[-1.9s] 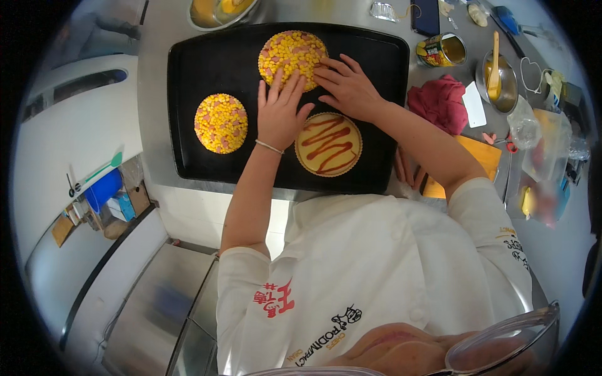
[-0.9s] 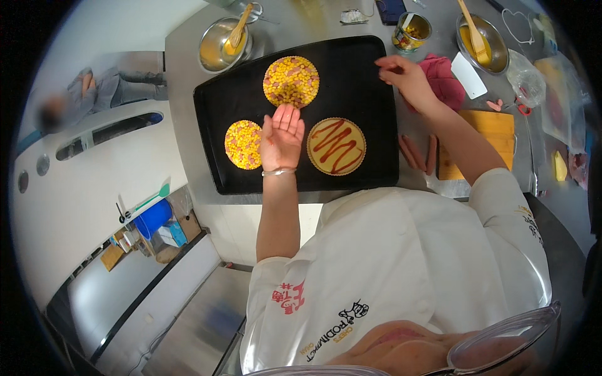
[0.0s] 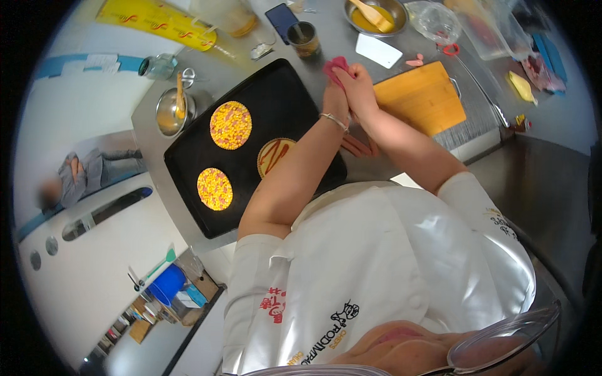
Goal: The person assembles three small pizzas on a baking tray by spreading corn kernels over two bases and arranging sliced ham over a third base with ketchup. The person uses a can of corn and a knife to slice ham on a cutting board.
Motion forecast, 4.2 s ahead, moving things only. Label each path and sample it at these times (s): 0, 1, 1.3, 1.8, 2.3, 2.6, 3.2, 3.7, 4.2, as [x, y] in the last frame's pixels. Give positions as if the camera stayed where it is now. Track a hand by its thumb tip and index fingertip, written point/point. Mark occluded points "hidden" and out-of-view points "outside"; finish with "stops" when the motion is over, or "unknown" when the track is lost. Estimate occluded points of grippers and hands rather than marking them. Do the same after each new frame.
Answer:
pink cloth: [336, 69] [326, 80] stops
open can of corn: [304, 39] [304, 39] [304, 39] [304, 39] [304, 39] [312, 30] [391, 59] [413, 97] [419, 94]
left hand: [336, 71]/[343, 68] [300, 210]/[294, 199] [302, 214]/[294, 199] [309, 157]/[295, 149] [317, 68]/[319, 59] [316, 45]/[317, 40] [395, 87]/[396, 79] [400, 109]/[385, 92] [429, 103]/[393, 89]
right hand: [326, 71]/[339, 76] [363, 105]/[360, 92] [342, 88]/[340, 68] [413, 106]/[407, 101] [454, 102]/[449, 98] [446, 85]/[440, 80] [422, 83]/[413, 42] [430, 100]/[409, 56] [422, 44]/[412, 57]

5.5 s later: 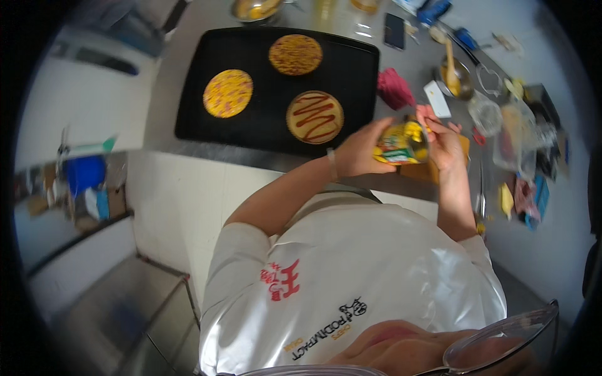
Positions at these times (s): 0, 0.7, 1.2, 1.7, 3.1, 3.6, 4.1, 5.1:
open can of corn: [402, 143] [196, 130] [174, 144] [181, 155] [182, 152] [181, 152] [180, 160] [182, 163]
left hand: [391, 172]/[391, 118] [224, 140]/[203, 118] [208, 137]/[164, 134] [212, 151]/[173, 144] [214, 146]/[176, 143] [216, 147]/[174, 143] [212, 153]/[173, 151] [215, 159]/[176, 151]
right hand: [431, 120]/[428, 107] [430, 94]/[432, 96] [400, 62]/[400, 64] [316, 46]/[314, 45] [301, 39]/[294, 37] [281, 48]/[280, 44] [320, 30]/[318, 30] [289, 52]/[284, 48]

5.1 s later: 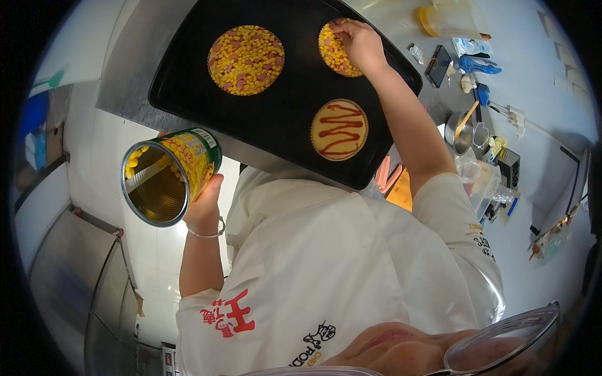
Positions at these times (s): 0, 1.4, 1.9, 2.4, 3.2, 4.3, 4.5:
open can of corn: [170, 176] [169, 197] [168, 199] [164, 201] [206, 178] [409, 226] [411, 230]
left hand: [219, 170]/[157, 149] [208, 189]/[168, 176] [202, 190]/[165, 177] [198, 190]/[165, 178] [166, 177]/[175, 146] [334, 194]/[331, 177] [341, 192]/[338, 178]
right hand: [338, 33]/[334, 25] [237, 42]/[232, 40] [234, 41]/[236, 40] [253, 34]/[248, 28] [252, 93]/[245, 64] [420, 234]/[423, 223] [417, 237]/[423, 226]

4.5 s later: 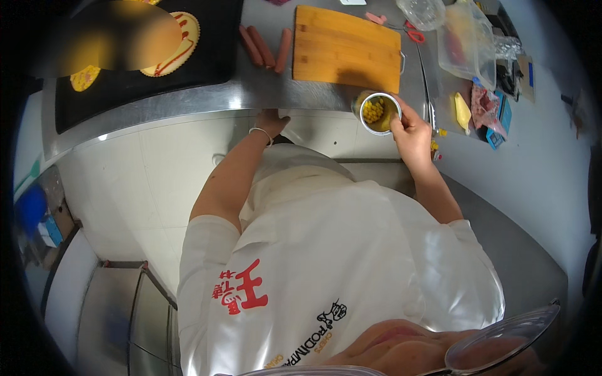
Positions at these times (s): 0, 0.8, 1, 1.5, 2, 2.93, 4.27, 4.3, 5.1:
open can of corn: [377, 111] [230, 121] [216, 76] hidden hidden hidden hidden hidden hidden
stainless steel fridge door: hidden [165, 157] [158, 158] [166, 147] [192, 151] hidden hidden hidden hidden
pink ham sausage: [283, 51] [283, 51] [283, 51] [283, 51] [283, 51] [280, 36] [375, 31] [375, 31] [385, 28]
left hand: [289, 117]/[281, 104] [187, 192]/[171, 192] [178, 203]/[159, 199] [180, 211]/[157, 200] [208, 185]/[196, 177] [268, 43]/[264, 36] [354, 48]/[348, 42] [355, 48]/[349, 41] [354, 17]/[356, 25]
right hand: [393, 117]/[393, 97] [239, 114]/[240, 116] [224, 76]/[221, 79] [213, 56]/[210, 58] [277, 154]/[277, 144] [376, 78]/[374, 71] [364, 30]/[356, 32] [364, 30]/[356, 31] [376, 31]/[370, 38]

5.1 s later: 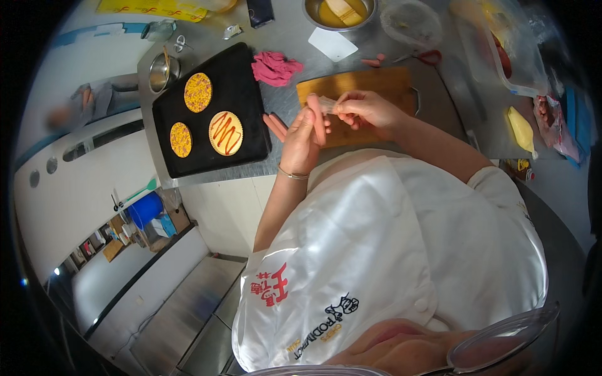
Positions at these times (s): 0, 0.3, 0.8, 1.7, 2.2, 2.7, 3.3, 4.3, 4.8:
pink ham sausage: [317, 118] [309, 118] [308, 118] [313, 104] [302, 96] [292, 94] [332, 104] [321, 102] [310, 103]
pink ham sausage: [280, 125] [280, 125] [280, 125] [280, 125] [280, 125] [280, 125] [280, 125] [294, 119] [312, 110]
clear plastic sausage casing: [328, 105] [324, 112] [326, 116] [356, 107] [356, 99] [388, 70] hidden hidden hidden
left hand: [308, 107]/[320, 106] [286, 110]/[305, 102] [280, 101]/[300, 98] [291, 104]/[294, 92] [281, 98]/[283, 88] [276, 97]/[281, 91] [320, 109]/[311, 100] [296, 120]/[299, 114] [320, 118]/[321, 110]
right hand: [334, 107]/[336, 112] [337, 115]/[340, 119] [345, 122]/[343, 124] [371, 100]/[370, 103] [386, 110]/[384, 108] [397, 80]/[392, 79] outside [349, 108]/[343, 102] [322, 105]/[316, 106]

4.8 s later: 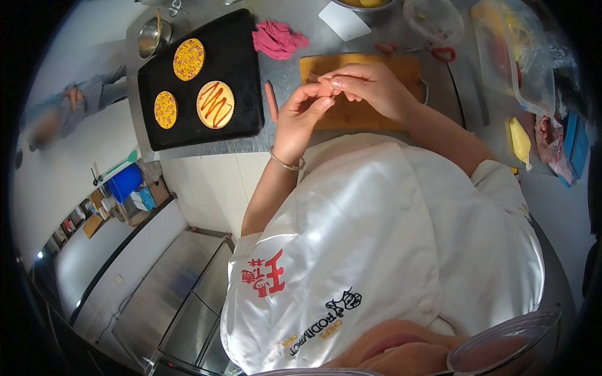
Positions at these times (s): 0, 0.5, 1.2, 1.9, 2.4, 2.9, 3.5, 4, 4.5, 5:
pink ham sausage: [322, 89] [336, 104] [284, 80] stops
pink ham sausage: [272, 101] [272, 101] [272, 94] [316, 91] [322, 85] [316, 98] [314, 97] [314, 97] [326, 93] [290, 73]
clear plastic sausage casing: hidden hidden hidden hidden hidden [327, 80] [326, 99] [328, 91] [332, 82] [379, 84]
left hand: [326, 99]/[328, 90] [350, 109]/[343, 97] [275, 97]/[266, 92] [326, 92]/[317, 80] [328, 93]/[326, 83] [300, 78]/[318, 73] [289, 73]/[310, 67] [291, 72]/[310, 70] [290, 78]/[302, 72] [253, 78]/[260, 65]
right hand: [332, 85]/[324, 85] [355, 94]/[350, 89] [375, 88]/[370, 79] [330, 81]/[324, 81] [339, 82]/[334, 84] [342, 84]/[342, 91] [342, 106]/[344, 108] [341, 98]/[341, 91] [354, 94]/[352, 90] [382, 94]/[381, 93]

